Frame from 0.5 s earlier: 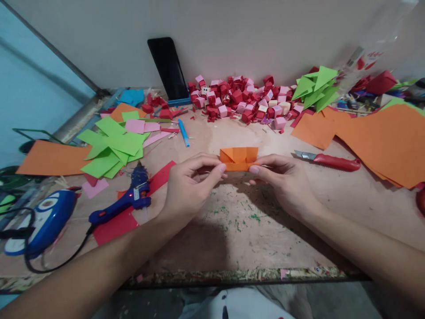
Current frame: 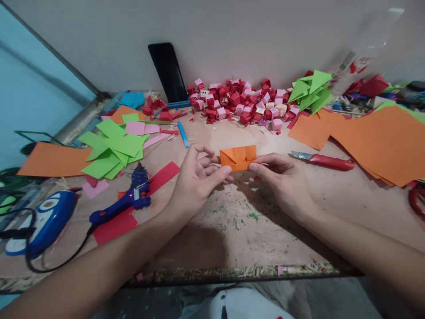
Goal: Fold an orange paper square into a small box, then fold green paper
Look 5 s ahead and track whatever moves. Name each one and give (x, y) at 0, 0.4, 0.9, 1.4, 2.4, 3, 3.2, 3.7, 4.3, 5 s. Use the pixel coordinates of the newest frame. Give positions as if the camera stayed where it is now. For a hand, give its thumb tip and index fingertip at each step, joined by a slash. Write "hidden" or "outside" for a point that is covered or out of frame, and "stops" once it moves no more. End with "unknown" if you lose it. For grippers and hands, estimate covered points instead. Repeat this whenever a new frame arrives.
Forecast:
small folded orange paper: (238, 159) (238, 167) (239, 170) (239, 171) (229, 158) (230, 160) (231, 162) (233, 163) (239, 169) (242, 166)
left hand: (232, 168)/(218, 154) (238, 173)/(239, 171) (238, 174)/(239, 177) (240, 178)/(240, 182) (232, 166)/(232, 171) (232, 167)/(232, 171) (232, 167)/(232, 173) (235, 169)/(234, 174) (237, 175)/(236, 184) (238, 174)/(235, 189)
right hand: (247, 167)/(253, 166) (239, 177)/(240, 168) (237, 178)/(237, 181) (238, 178)/(239, 184) (244, 174)/(245, 167) (242, 176)/(247, 168) (242, 178)/(249, 172) (242, 177)/(241, 165) (239, 178)/(238, 183) (243, 170)/(242, 184)

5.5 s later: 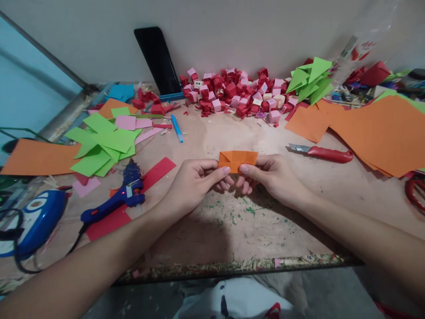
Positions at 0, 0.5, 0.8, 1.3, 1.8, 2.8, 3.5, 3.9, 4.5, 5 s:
small folded orange paper: (238, 161) (236, 163) (239, 171) (237, 168) (236, 164) (236, 173) (235, 170) (234, 187) (236, 177) (234, 175)
left hand: (234, 169)/(234, 181) (233, 171)/(232, 183) (234, 177)/(233, 188) (234, 172)/(231, 183) (230, 167)/(227, 182) (234, 178)/(231, 167) (233, 178)/(231, 153) (233, 173)/(234, 170) (232, 170)/(230, 164) (227, 166)/(227, 165)
right hand: (237, 166)/(238, 181) (236, 169)/(237, 183) (231, 182)/(233, 191) (231, 177)/(238, 192) (233, 178)/(236, 196) (231, 176)/(230, 188) (239, 164)/(235, 168) (234, 178)/(236, 188) (236, 173)/(236, 180) (238, 168)/(228, 163)

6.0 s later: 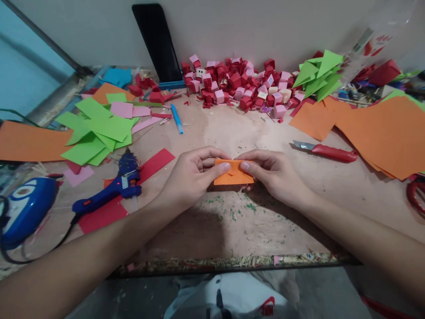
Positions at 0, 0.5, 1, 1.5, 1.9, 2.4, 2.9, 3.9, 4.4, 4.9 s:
small folded orange paper: (234, 173) (235, 172) (233, 172) (233, 171) (232, 168) (232, 166) (232, 164) (230, 163) (233, 166) (232, 171)
left hand: (235, 165)/(231, 161) (236, 166)/(237, 159) (236, 167)/(233, 157) (233, 163)/(232, 152) (229, 159)/(227, 146) (229, 158)/(226, 143) (228, 157)/(224, 141) (226, 156)/(222, 141) (231, 160)/(230, 150) (233, 159)/(229, 166)
right hand: (238, 163)/(232, 164) (238, 164)/(232, 162) (240, 162)/(235, 160) (239, 165)/(236, 143) (242, 159)/(241, 172) (241, 162)/(243, 171) (248, 156)/(248, 166) (249, 154)/(243, 166) (241, 163)/(244, 174) (240, 167)/(241, 177)

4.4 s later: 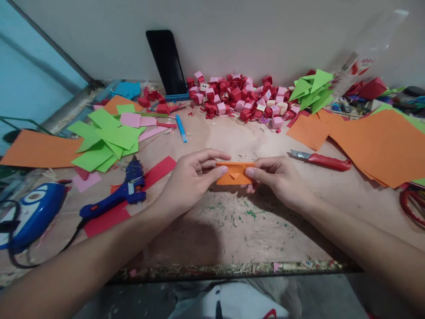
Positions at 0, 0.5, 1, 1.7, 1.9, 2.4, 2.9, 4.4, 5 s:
small folded orange paper: (234, 174) (233, 178) (236, 175) (238, 171) (238, 171) (239, 173) (239, 171) (236, 190) (236, 190)
left hand: (233, 169)/(232, 159) (235, 168)/(231, 173) (229, 164)/(226, 169) (226, 161)/(225, 162) (225, 163)/(226, 161) (225, 166)/(226, 164) (224, 159)/(226, 164) (235, 180)/(238, 185) (236, 179)/(237, 185)
right hand: (242, 171)/(244, 181) (240, 175)/(242, 184) (243, 169)/(244, 179) (245, 168)/(246, 177) (246, 170)/(248, 176) (247, 170)/(248, 178) (247, 169)/(251, 179) (237, 181)/(237, 189) (237, 181)/(238, 190)

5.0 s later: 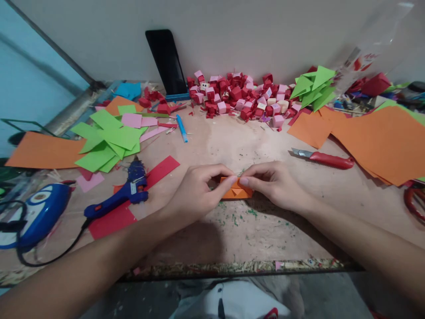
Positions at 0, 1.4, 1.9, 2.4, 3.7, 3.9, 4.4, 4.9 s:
small folded orange paper: (237, 189) (235, 187) (236, 185) (237, 180) (238, 188) stops
right hand: (238, 180)/(239, 189) (242, 177)/(244, 186) (244, 173)/(246, 182) (243, 173)/(244, 184) (241, 182)/(245, 191) stops

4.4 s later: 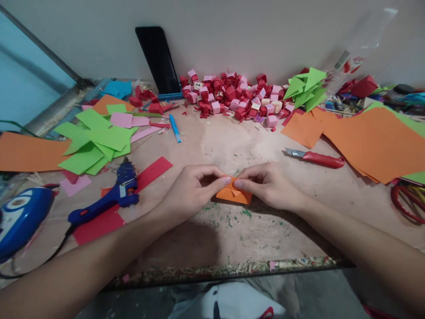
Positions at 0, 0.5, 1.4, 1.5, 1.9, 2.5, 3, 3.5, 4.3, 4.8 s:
small folded orange paper: (234, 191) (234, 188) (240, 178) (240, 179) (235, 168) (235, 167) (235, 172) stops
left hand: (233, 178)/(231, 187) (232, 177)/(229, 186) (227, 178)/(233, 165) (229, 180)/(236, 167) (224, 176)/(229, 166) (223, 170)/(223, 166) (229, 170)/(227, 171) (227, 170)/(223, 178) (221, 165)/(222, 177) (227, 168)/(227, 171)
right hand: (231, 186)/(235, 194) (232, 183)/(237, 191) (240, 167)/(241, 178) (241, 166)/(240, 180) (237, 178)/(230, 174) (235, 176)/(233, 180) (238, 179)/(238, 184) (238, 177)/(232, 170) (236, 173)/(234, 178) (237, 175)/(234, 179)

